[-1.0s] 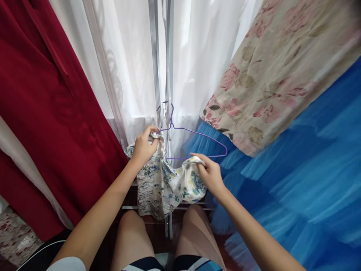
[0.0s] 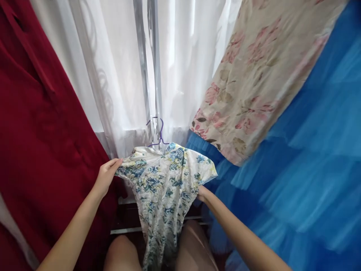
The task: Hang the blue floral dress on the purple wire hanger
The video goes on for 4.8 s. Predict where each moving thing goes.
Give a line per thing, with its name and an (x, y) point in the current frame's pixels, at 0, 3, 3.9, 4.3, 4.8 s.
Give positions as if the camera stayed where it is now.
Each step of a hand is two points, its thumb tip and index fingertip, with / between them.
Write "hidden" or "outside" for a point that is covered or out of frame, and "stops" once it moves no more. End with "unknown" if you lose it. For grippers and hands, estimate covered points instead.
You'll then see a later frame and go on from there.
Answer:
blue floral dress: (165, 188) (139, 198) (145, 196) (148, 195) (147, 188)
purple wire hanger: (162, 148) (152, 155) stops
left hand: (124, 161)/(126, 162) (121, 217)/(133, 207) (136, 221)/(136, 212) (124, 225)/(120, 226) (159, 231)/(160, 233)

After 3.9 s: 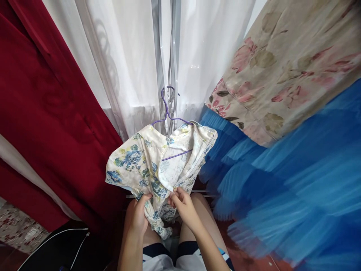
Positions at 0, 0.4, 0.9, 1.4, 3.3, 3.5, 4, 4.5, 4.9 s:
blue floral dress: (158, 172) (160, 171) (159, 164) (164, 163) (168, 155) (177, 164) (183, 189) (195, 213) (197, 171)
left hand: (151, 193)/(149, 185) (139, 195)/(135, 196) (171, 201)/(172, 203) (172, 200)/(172, 205) unknown
right hand: (170, 192)/(173, 199) (176, 197)/(178, 208) (171, 197)/(172, 208) (171, 197)/(171, 209) (179, 160)/(182, 170) (187, 169)/(190, 178) (187, 195)/(188, 188) (195, 195)/(193, 194) (204, 123)/(205, 126)

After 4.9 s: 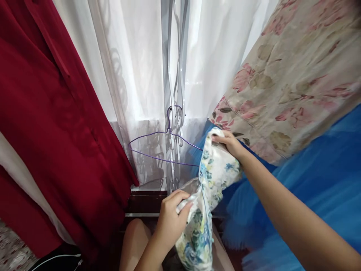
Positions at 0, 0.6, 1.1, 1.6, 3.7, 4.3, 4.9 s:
blue floral dress: (206, 192) (188, 194) (178, 183) (182, 193) (177, 192) (169, 188) (168, 189)
purple wire hanger: (168, 146) (168, 146) (174, 142) (174, 142) (188, 147) stops
left hand: (189, 205)/(191, 206) (155, 196)/(153, 197) (129, 146)/(134, 144) (141, 144)/(139, 151) (149, 213)/(148, 204) (152, 221)/(149, 213) (144, 223)/(130, 214)
right hand: (210, 141)/(210, 144) (194, 146)/(198, 153) (197, 146)/(197, 150) (220, 157)/(207, 159) (226, 202)/(223, 182) (182, 212)/(182, 220) (180, 210)/(182, 219)

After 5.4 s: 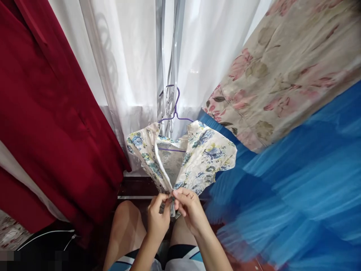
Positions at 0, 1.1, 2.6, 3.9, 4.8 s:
blue floral dress: (180, 162) (172, 168) (174, 229) (162, 170) (168, 178)
left hand: (169, 201)/(171, 205) (168, 130)/(169, 134) unknown
right hand: (175, 190)/(175, 199) (175, 141)/(177, 150) (183, 211)/(177, 209) (192, 157)/(184, 153) (209, 161)/(210, 137)

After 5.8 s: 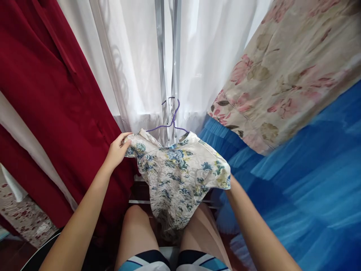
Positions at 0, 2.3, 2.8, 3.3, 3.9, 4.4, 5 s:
blue floral dress: (178, 179) (152, 183) (154, 176) (156, 170) (160, 163) (160, 172) (161, 160)
purple wire hanger: (171, 134) (171, 133) (161, 131) stops
right hand: (214, 147)/(203, 152) (184, 214)/(178, 203) (189, 193)/(196, 187) (169, 187)/(171, 200) (169, 143)/(169, 151) (165, 139)/(164, 149) (168, 163)/(171, 174)

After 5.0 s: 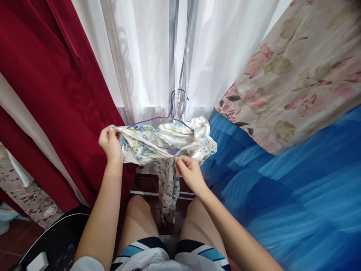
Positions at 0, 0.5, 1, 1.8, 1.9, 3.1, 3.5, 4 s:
blue floral dress: (166, 154) (185, 177) (199, 207) (187, 172) (182, 173) (177, 170) (180, 165) (138, 203)
purple wire hanger: (170, 129) (170, 129) (170, 129) (170, 129) (170, 129) (171, 124) (170, 112) (131, 171)
left hand: (115, 129)/(117, 128) (175, 165)/(178, 166) (191, 210)/(195, 203) (164, 178)/(163, 184) (156, 173)/(157, 178) (144, 121)/(145, 126) (145, 123)/(146, 124) (157, 148)/(153, 149)
right hand: (174, 158)/(176, 169) (178, 195)/(177, 184) (210, 177)/(227, 183) (200, 120)/(199, 125) (194, 123)/(191, 126) unknown

